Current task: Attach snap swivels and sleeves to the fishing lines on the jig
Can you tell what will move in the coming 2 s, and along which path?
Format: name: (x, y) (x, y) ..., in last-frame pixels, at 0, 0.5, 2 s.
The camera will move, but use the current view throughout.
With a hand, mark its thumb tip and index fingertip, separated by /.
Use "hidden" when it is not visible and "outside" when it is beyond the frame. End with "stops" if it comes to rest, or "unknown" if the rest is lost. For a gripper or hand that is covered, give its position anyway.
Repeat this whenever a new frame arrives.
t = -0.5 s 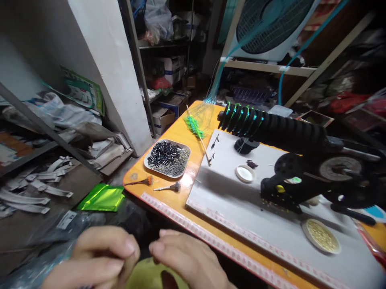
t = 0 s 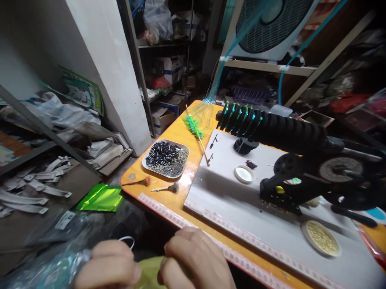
gray bundle of rubber stoppers: hidden (133, 218) (161, 251)
right hand: (182, 251)/(172, 271) (198, 230)/(194, 240) (192, 237)/(184, 233)

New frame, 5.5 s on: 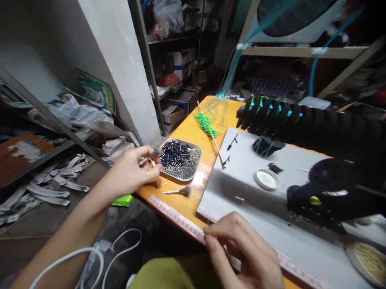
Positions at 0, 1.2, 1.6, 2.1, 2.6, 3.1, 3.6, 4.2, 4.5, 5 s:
gray bundle of rubber stoppers: (154, 155) (189, 228) (186, 229) (186, 230) (186, 230) (193, 231) (182, 242) (180, 256) (176, 247) (165, 228)
small black sleeve: hidden (208, 246) (207, 248) (207, 249) (207, 250) (208, 245) (210, 256) (212, 237) (213, 203) (241, 231)
left hand: (164, 167)/(160, 167) (212, 249)/(203, 245) (207, 247)/(201, 243) (211, 248)/(201, 243) (211, 249)/(201, 244) (208, 246)/(203, 245) (202, 252)/(202, 261) (187, 262)/(186, 281) unknown
right hand: (212, 234)/(206, 243) (234, 264)/(231, 275) (234, 266)/(226, 278) (234, 267)/(226, 277) (233, 267)/(225, 277) (224, 257)/(210, 243) (218, 257)/(210, 257) (236, 232)/(220, 235) (240, 225)/(219, 210) (208, 270)/(199, 277)

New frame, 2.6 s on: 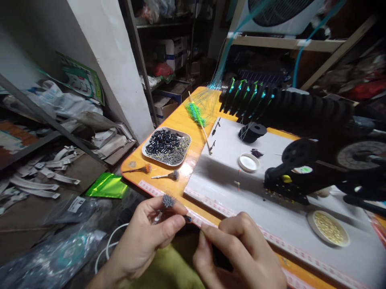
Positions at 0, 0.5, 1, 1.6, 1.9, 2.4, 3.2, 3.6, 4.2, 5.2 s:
gray bundle of rubber stoppers: (168, 201) (176, 205) (163, 209) (165, 227) (160, 219) (149, 201) (182, 205) (169, 212) (173, 213) (175, 201)
small black sleeve: (188, 219) (190, 217) (190, 223) (193, 209) (195, 180) (218, 201) (218, 201) (218, 201) (218, 201) (209, 197)
left hand: (188, 214)/(182, 214) (188, 216)/(184, 215) (179, 214)/(180, 223) (170, 230)/(170, 248) unknown
right hand: (208, 229)/(200, 236) (201, 223)/(190, 212) (196, 222)/(188, 221) (212, 201)/(197, 203) (216, 195)/(197, 182) (186, 231)/(178, 237) (197, 211)/(190, 210) (201, 219)/(190, 213) (200, 221)/(189, 214) (207, 210)/(202, 217)

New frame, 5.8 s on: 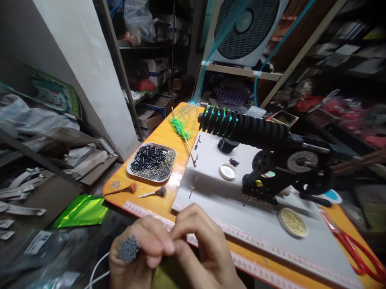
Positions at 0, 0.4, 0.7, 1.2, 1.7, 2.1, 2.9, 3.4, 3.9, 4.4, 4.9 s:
gray bundle of rubber stoppers: (128, 250) (143, 230) (150, 222) (184, 202) (139, 231) (107, 209) (143, 215) (137, 221) (117, 187) (165, 207) (163, 213)
orange bundle of rubber stoppers: (131, 189) (131, 189) (131, 189) (131, 189) (131, 189) (131, 189) (131, 189) (131, 189) (132, 183) (184, 203) (173, 198)
small black sleeve: (188, 201) (183, 195) (183, 195) hidden hidden hidden hidden hidden hidden hidden hidden
right hand: (175, 242)/(170, 248) (203, 182)/(193, 178) (213, 148)/(211, 149) (187, 258)/(181, 270) (179, 245)/(164, 243) (174, 229)/(166, 232) (168, 214)/(164, 226) (177, 219)/(170, 220) (187, 214)/(175, 217) (198, 201)/(191, 200) (199, 203)/(192, 206)

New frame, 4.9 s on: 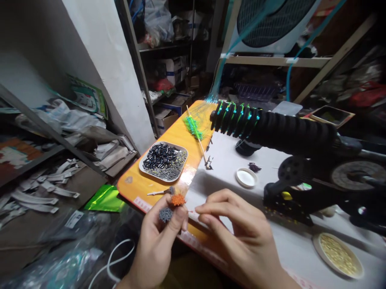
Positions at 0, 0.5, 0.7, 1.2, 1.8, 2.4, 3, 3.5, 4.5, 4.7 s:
gray bundle of rubber stoppers: (166, 215) (152, 218) (153, 221) (147, 239) (152, 238) (154, 237) (161, 237) (117, 207) (193, 212) (194, 217)
orange bundle of rubber stoppers: (178, 201) (167, 206) (168, 210) (164, 221) (168, 221) (169, 221) (176, 222) (127, 187) (150, 183) (150, 183)
left hand: (182, 207)/(182, 216) (170, 210)/(170, 224) (171, 212)/(171, 224) (167, 216)/(169, 224) (174, 219)/(174, 229) (174, 220)/(176, 230) (181, 220)/(182, 231) (142, 191)/(141, 191) (198, 213)/(202, 221) (199, 216)/(204, 224)
right hand: (204, 211)/(196, 214) (204, 211)/(195, 212) (206, 213)/(195, 215) (207, 214)/(197, 217) (206, 220)/(196, 221) (209, 216)/(199, 216) (200, 229)/(189, 223) (212, 212)/(206, 217) (203, 210)/(198, 214) (206, 211)/(203, 219)

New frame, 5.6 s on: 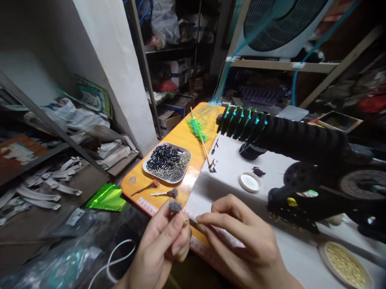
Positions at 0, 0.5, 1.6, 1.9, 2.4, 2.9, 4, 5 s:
gray bundle of rubber stoppers: (175, 207) (180, 210) (159, 210) (112, 172) (137, 178) (158, 183) (167, 216) (170, 233)
small brass snap swivel: hidden hidden hidden hidden hidden (187, 190) (199, 219) hidden
left hand: (180, 211)/(180, 229) (187, 215)/(187, 226) (171, 210)/(169, 217) (137, 171)/(145, 171) (174, 166)/(175, 167) (182, 182)/(181, 186) (195, 217)/(182, 207) (188, 235)/(185, 251)
right hand: (208, 226)/(198, 224) (205, 228)/(195, 227) (199, 231)/(194, 238) (211, 221)/(206, 227) (210, 222)/(205, 230) (208, 220)/(200, 223) (208, 223)/(203, 227) (212, 216)/(208, 216)

